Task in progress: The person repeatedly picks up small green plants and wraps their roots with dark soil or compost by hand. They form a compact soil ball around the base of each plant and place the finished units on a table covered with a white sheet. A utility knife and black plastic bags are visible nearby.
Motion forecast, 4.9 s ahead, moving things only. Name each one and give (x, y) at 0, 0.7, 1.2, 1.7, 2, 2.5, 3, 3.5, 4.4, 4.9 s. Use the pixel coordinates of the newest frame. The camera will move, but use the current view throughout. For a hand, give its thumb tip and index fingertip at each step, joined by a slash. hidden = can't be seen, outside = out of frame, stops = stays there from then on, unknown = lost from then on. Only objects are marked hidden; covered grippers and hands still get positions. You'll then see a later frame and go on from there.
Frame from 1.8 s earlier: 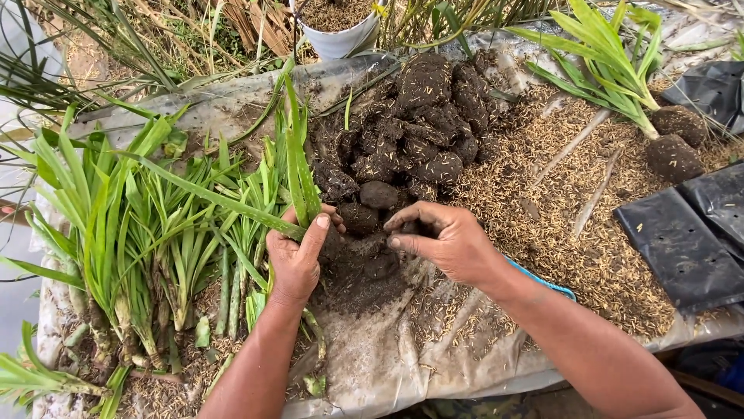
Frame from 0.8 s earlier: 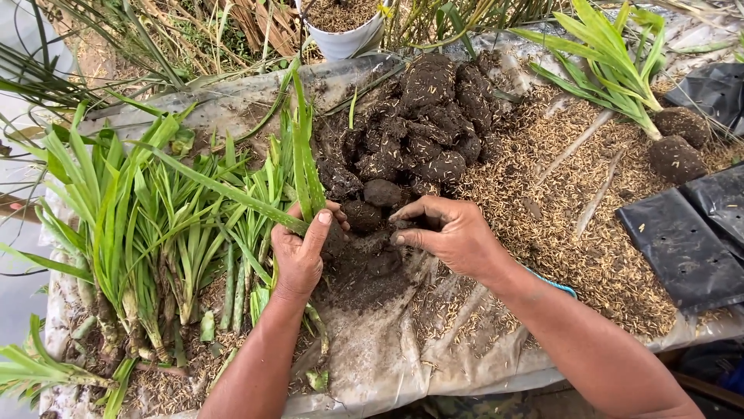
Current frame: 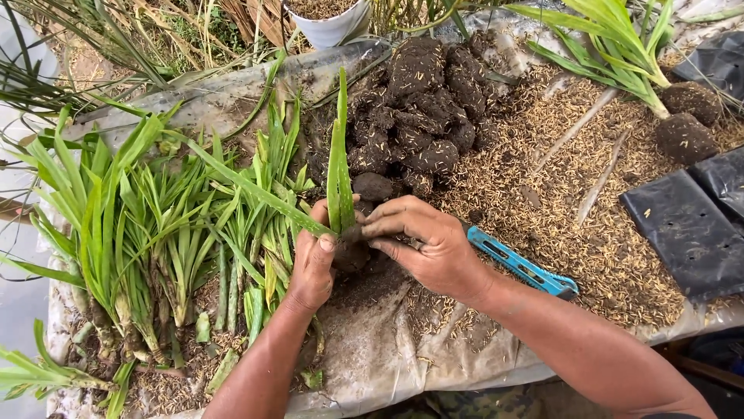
left hand: (326, 235)/(355, 195) (343, 237)/(357, 195) (343, 233)/(351, 188) (342, 236)/(347, 187) (340, 235)/(346, 187) (351, 239)/(342, 184) (342, 239)/(341, 180) (339, 237)/(339, 178) (345, 236)/(342, 177) (353, 242)/(352, 176)
right hand: (373, 238)/(364, 229) (370, 248)/(355, 254) (370, 242)/(360, 236) (375, 246)/(360, 231) (372, 242)/(354, 232) (368, 248)/(355, 227) (372, 237)/(363, 227) (372, 247)/(356, 239) (370, 242)/(362, 234) (368, 238)/(369, 232)

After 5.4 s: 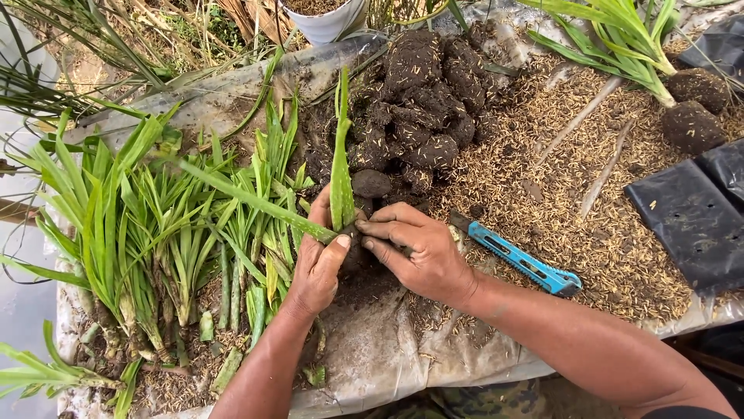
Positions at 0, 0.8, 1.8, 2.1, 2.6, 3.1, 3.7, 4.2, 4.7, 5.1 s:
aloe plant with soil ball: (343, 223) (345, 222) (341, 225) (337, 213) (350, 206) (336, 221) (288, 209) (297, 213) (304, 214) (309, 216)
left hand: (344, 237)/(339, 177) (345, 239)/(340, 175) (339, 236)/(333, 182) (333, 224)/(327, 173) (356, 240)/(305, 180) (360, 236)/(351, 185) (318, 212)/(298, 190) (327, 217)/(307, 192) (334, 218)/(315, 195) (341, 222)/(323, 199)
right hand: (364, 239)/(357, 229) (365, 233)/(361, 217) (364, 241)/(358, 231) (357, 263)/(359, 206) (366, 252)/(366, 187) (367, 254)/(357, 205) (395, 231)/(373, 225) (395, 232)/(382, 207) (385, 229)/(377, 202) (392, 227)/(383, 200)

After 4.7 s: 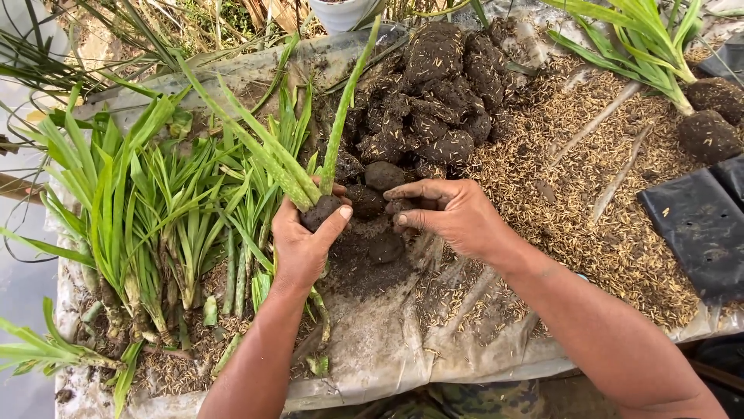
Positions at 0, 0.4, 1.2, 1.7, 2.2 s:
aloe plant with soil ball: (317, 203) (322, 204) (357, 217) stops
small clump of dark soil: (399, 207) (398, 200) (373, 219) (394, 190) hidden
left hand: (347, 208)/(328, 184) (354, 212)/(337, 188) (351, 228)/(369, 186) (341, 223)/(367, 197) (345, 225)/(364, 192)
right hand: (399, 221)/(391, 194) (405, 219)/(397, 193) (389, 227)/(375, 211) (410, 206)/(402, 186) (389, 233)/(379, 221)

